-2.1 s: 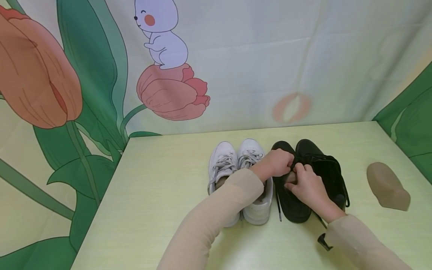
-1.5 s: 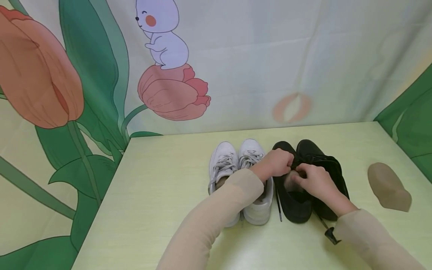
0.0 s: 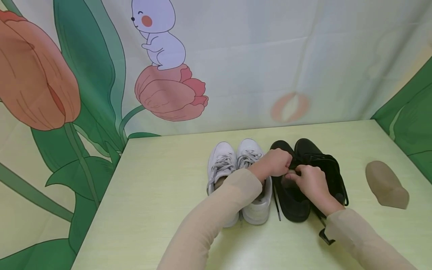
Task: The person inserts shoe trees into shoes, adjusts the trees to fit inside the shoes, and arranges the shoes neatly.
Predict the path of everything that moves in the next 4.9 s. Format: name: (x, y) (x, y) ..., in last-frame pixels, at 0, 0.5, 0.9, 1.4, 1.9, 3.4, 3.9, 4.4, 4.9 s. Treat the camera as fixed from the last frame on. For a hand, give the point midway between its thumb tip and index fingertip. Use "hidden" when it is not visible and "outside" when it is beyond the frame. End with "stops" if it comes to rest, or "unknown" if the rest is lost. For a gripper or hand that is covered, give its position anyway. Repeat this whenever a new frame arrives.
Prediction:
left hand: (273, 165) (273, 164) (275, 166) (274, 166) (274, 168) (284, 172) (283, 175) stops
right hand: (278, 173) (279, 172) (282, 171) (290, 163) (308, 158) (346, 158) (352, 161) (356, 166) (360, 169)

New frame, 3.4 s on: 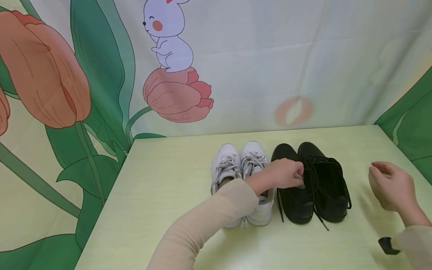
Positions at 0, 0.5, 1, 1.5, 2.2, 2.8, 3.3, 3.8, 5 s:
brown shoe tree: (381, 192) (381, 192) (381, 192) (381, 192) (385, 186) stops
right hand: (349, 162) (356, 165) (360, 170) (363, 173) (363, 176) stops

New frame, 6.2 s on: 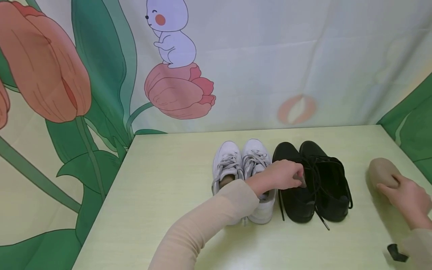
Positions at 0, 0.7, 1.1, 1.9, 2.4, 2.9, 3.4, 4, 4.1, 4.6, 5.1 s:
brown shoe tree: (386, 179) (383, 176) (380, 175) (373, 172) (369, 169) (367, 168) (364, 168) (359, 168) (357, 168) (355, 168) (353, 170)
right hand: (361, 173) (359, 170) (357, 169) (351, 166) (347, 164) (346, 163) (343, 163) (338, 163) (337, 163) (336, 163) (333, 164)

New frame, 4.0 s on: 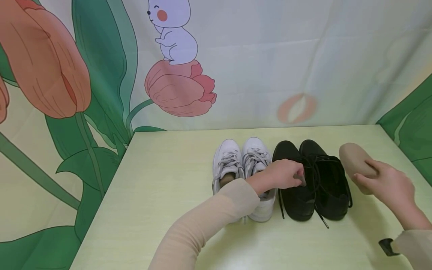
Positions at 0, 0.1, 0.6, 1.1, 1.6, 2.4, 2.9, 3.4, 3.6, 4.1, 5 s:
brown shoe tree: (358, 167) (357, 167) (355, 168) (353, 169) (349, 172) (347, 177) (346, 181) (343, 185) stops
left hand: (287, 175) (286, 175) (286, 175) (286, 175) (286, 175) (286, 175) (287, 175) (287, 175) (286, 175) (286, 175) (298, 163)
right hand: (338, 162) (337, 162) (336, 162) (333, 163) (330, 166) (328, 171) (327, 175) (325, 178) stops

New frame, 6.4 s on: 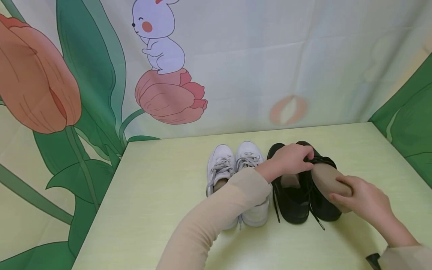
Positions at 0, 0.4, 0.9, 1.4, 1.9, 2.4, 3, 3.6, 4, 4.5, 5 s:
right hand: (313, 180) (315, 185) (313, 190) (313, 191) (317, 186) (318, 185) stops

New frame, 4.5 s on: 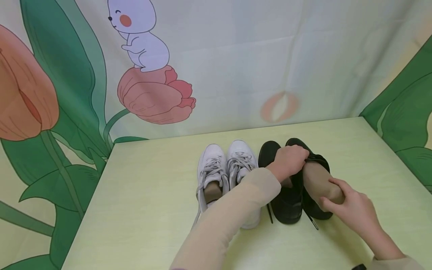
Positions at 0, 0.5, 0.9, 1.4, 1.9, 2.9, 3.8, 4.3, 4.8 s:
brown shoe tree: (322, 185) (321, 184) (321, 182) (319, 181) (317, 180) (319, 181) (317, 180) (315, 179) (313, 177)
right hand: (307, 181) (310, 182) (310, 181) (309, 180) (305, 177) (303, 175) (300, 171) stops

